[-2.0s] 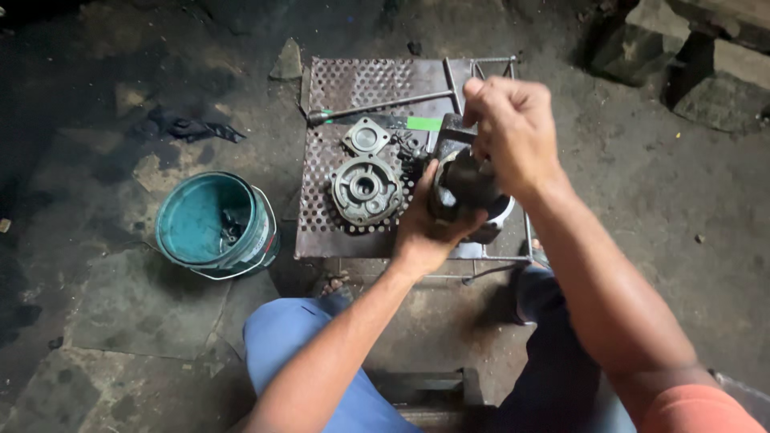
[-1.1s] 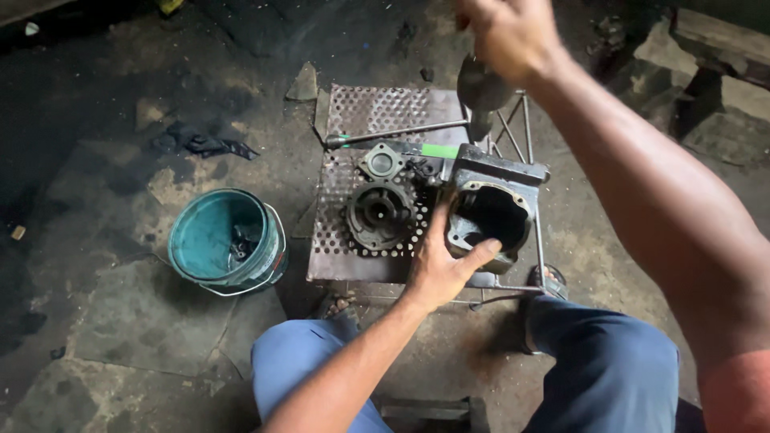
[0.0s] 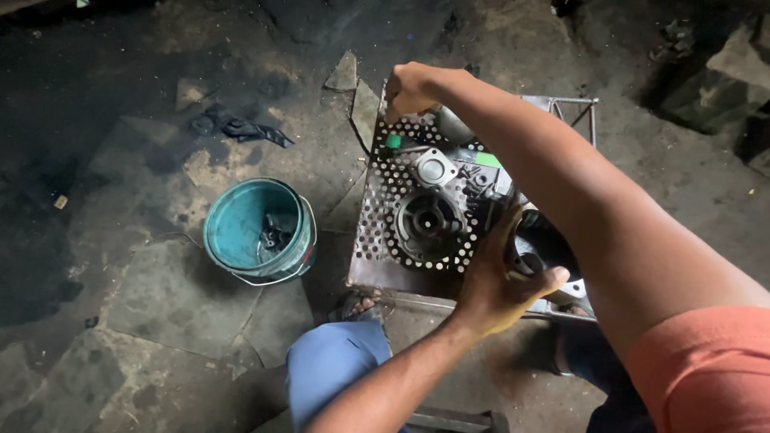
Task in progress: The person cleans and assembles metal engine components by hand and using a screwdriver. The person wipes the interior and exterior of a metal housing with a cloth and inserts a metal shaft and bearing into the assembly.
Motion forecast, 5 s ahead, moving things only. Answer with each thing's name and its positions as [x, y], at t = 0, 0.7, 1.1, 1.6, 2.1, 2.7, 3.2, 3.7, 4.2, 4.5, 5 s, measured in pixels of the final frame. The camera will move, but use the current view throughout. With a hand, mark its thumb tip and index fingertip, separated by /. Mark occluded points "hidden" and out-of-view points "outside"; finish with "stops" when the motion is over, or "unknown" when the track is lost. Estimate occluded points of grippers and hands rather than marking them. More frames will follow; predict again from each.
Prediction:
dark cast metal gearbox housing: [541, 247] [552, 223] [550, 232] [525, 218] [547, 223] [558, 231] [553, 239] [562, 248] [559, 248] [555, 245] [546, 244]
steel splined shaft with bulbous body: [452, 123] [471, 109] stops
left hand: [567, 279]/[521, 201] [552, 262]/[508, 196] [526, 254]/[480, 187] [492, 230]/[485, 182] [503, 243]/[510, 196] [501, 240]/[516, 232] [501, 237]/[500, 225] [559, 278]/[530, 230] [543, 265]/[530, 231] [533, 259]/[518, 232] [531, 257]/[513, 234]
right hand: [394, 118]/[394, 110] [502, 101]/[509, 65] [624, 193]/[594, 187] [593, 199]/[567, 189] [624, 177]/[604, 163] [628, 168]/[584, 167] [626, 175]/[581, 157] [605, 193]/[575, 168] [593, 218]/[575, 172] [560, 246]/[580, 187] [571, 244]/[593, 193]

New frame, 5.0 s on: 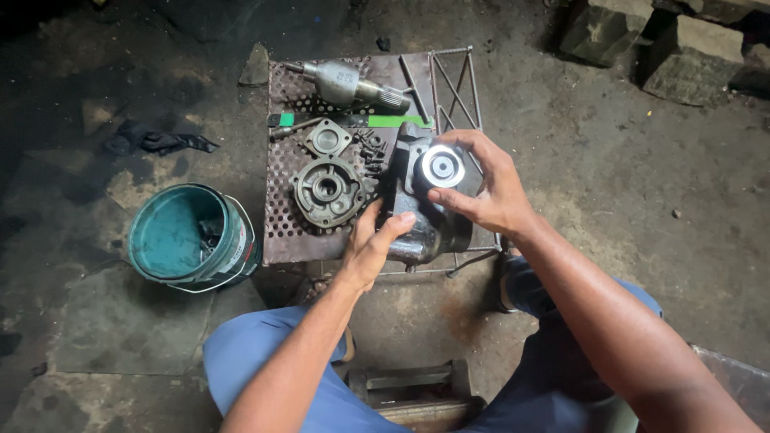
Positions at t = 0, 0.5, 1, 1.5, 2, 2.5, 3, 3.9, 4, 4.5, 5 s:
steel bearing with outer ring: [442, 167] [441, 168] [442, 168] [441, 168] [442, 170] [442, 169] [443, 170] [464, 115] [443, 83] [377, 123] [351, 132]
right hand: [430, 197]/[441, 145] [444, 205]/[457, 139] [444, 191]/[461, 130] [433, 204]/[466, 127] [438, 199]/[464, 126] [440, 204]/[470, 127] [435, 200]/[457, 128] [455, 133]/[470, 92] [447, 90]/[460, 62] [356, 132]/[371, 134] [373, 128]/[377, 117]

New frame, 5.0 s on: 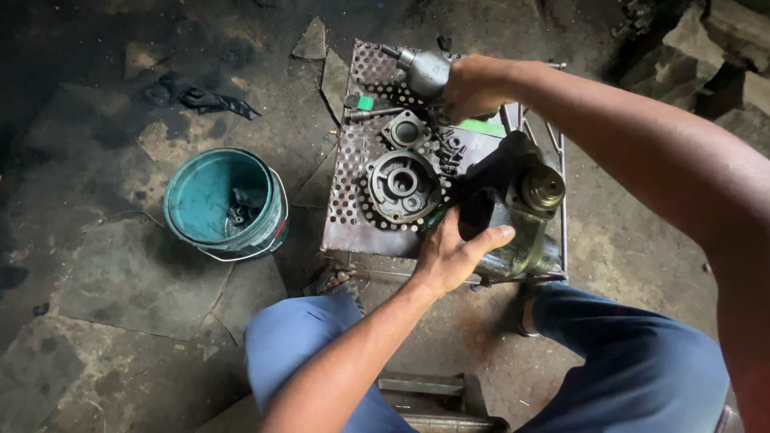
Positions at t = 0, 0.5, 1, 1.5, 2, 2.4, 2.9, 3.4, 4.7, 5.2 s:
steel worm gear shaft: [543, 188] [540, 192] [543, 191] [539, 185] [542, 184] [544, 188] [608, 168] [708, 116] [471, 126] [461, 126]
steel bearing with outer ring: [437, 127] [407, 129] [410, 128] [404, 126] stops
left hand: [505, 233]/[481, 197] [507, 236]/[495, 206] [508, 237]/[496, 208] [503, 230]/[488, 211] [499, 228]/[485, 207] [501, 230]/[483, 208] [499, 234]/[464, 205] [500, 235]/[472, 207] [508, 238]/[461, 206] [501, 235]/[460, 203]
right hand: [455, 127]/[458, 116] [416, 128]/[407, 116] [427, 119]/[407, 120] [571, 162]/[573, 134] [522, 212]/[550, 161] [526, 211]/[550, 170] [608, 169]/[645, 130] outside [506, 116]/[507, 125] [544, 134]/[531, 147]

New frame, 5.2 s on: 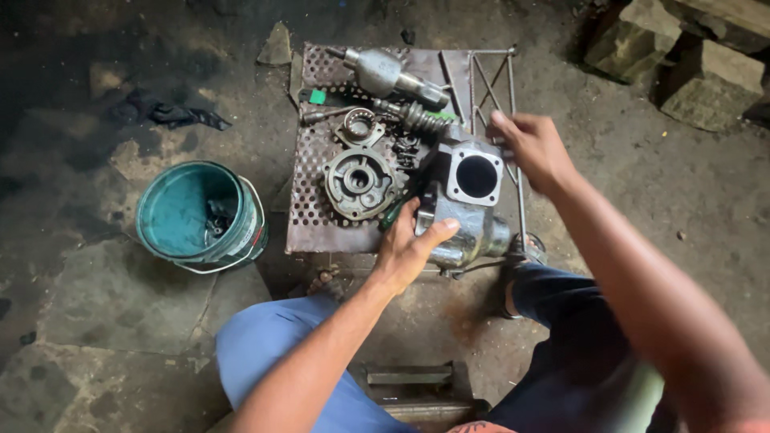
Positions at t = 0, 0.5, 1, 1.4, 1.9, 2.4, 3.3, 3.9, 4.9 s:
dark cast metal gearbox housing: [464, 201] [461, 196] [461, 204] [484, 224] [478, 212] [445, 210] [444, 208] [429, 195] [421, 196]
left hand: [451, 224]/[419, 195] [452, 223]/[427, 196] [443, 243]/[445, 204] [450, 258]/[471, 233] [418, 217]/[480, 217] [385, 219]/[471, 223] [402, 221]/[472, 244] [410, 225]/[465, 247] [398, 228]/[435, 239]
right hand: [494, 119]/[486, 133] [487, 195]/[468, 195] [480, 231]/[486, 195] [529, 178]/[491, 174] [517, 179]/[505, 162] [485, 165]/[488, 154] [475, 161]/[485, 152] [443, 158]/[466, 141] [438, 155]/[465, 135]

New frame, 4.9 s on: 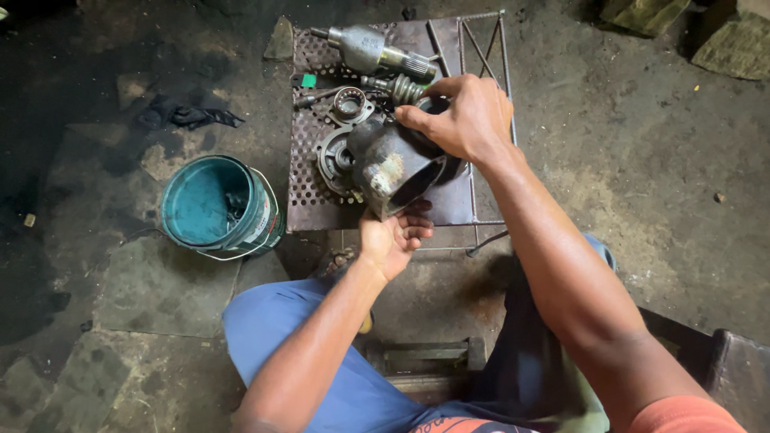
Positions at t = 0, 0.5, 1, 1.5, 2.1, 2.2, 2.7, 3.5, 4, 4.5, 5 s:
dark cast metal gearbox housing: [399, 162] [412, 151] [485, 144] [503, 153] [452, 184] [449, 186] [451, 180] [445, 173] [445, 176] [433, 159] [430, 155]
green-handled screwdriver: [392, 153] [392, 153] [392, 153] [392, 153] [392, 153] [392, 153] [392, 153] [392, 153] [392, 153] [392, 153] [378, 164]
left hand: [386, 198]/[424, 207] [391, 194]/[413, 187] [412, 151]/[426, 152] [447, 152]/[465, 142] [407, 176]/[417, 167] [405, 184]/[414, 172] [414, 188]/[417, 169] [411, 182]/[411, 165] [406, 177]/[403, 165] [416, 179]/[391, 154] [418, 179]/[394, 155]
right hand: [400, 116]/[433, 95] [429, 107]/[449, 86] [549, 108]/[538, 88] [589, 124]/[541, 125] [516, 155]/[491, 165] [511, 160]/[489, 166] [511, 167]/[488, 161] [499, 167]/[483, 152] [498, 175]/[494, 138] [393, 140]/[381, 134] [403, 154]/[396, 149]

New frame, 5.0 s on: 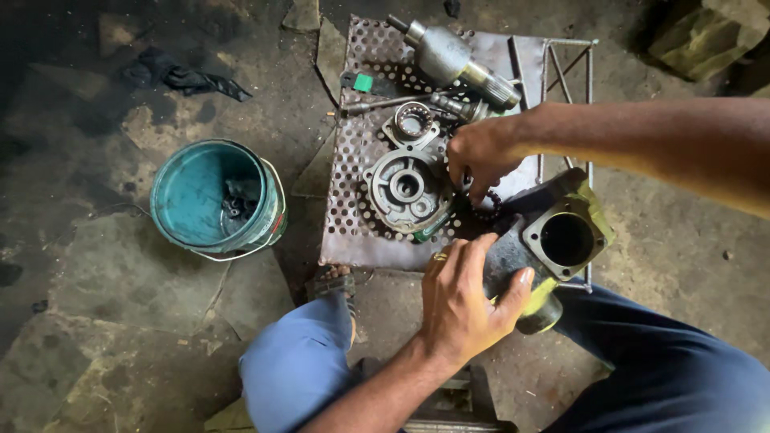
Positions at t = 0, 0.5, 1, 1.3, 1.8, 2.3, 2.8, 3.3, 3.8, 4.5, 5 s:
dark cast metal gearbox housing: [547, 250] [544, 253] [548, 254] [554, 256] [559, 248] [550, 245] [554, 247] [558, 247] [546, 232] stops
green-handled screwdriver: [443, 214] [444, 216] [455, 199] outside [766, 280] [694, 327] [669, 335] [687, 312] [627, 427] [609, 432] [586, 426]
left hand: [526, 274]/[495, 235] [524, 276]/[493, 238] [523, 276]/[492, 234] [528, 277]/[536, 226] [551, 297]/[540, 214] [534, 276]/[541, 213] [539, 281]/[547, 215] [542, 275]/[547, 213] [535, 256]/[535, 199] stops
right hand: [473, 208]/[459, 195] [474, 200]/[471, 189] [492, 182]/[482, 169] [728, 182]/[722, 130] [679, 274]/[721, 260] [630, 288]/[684, 297] [619, 296]/[661, 308] [629, 280]/[668, 288] [575, 376]/[611, 391] [565, 379]/[589, 394] [552, 380]/[570, 383]

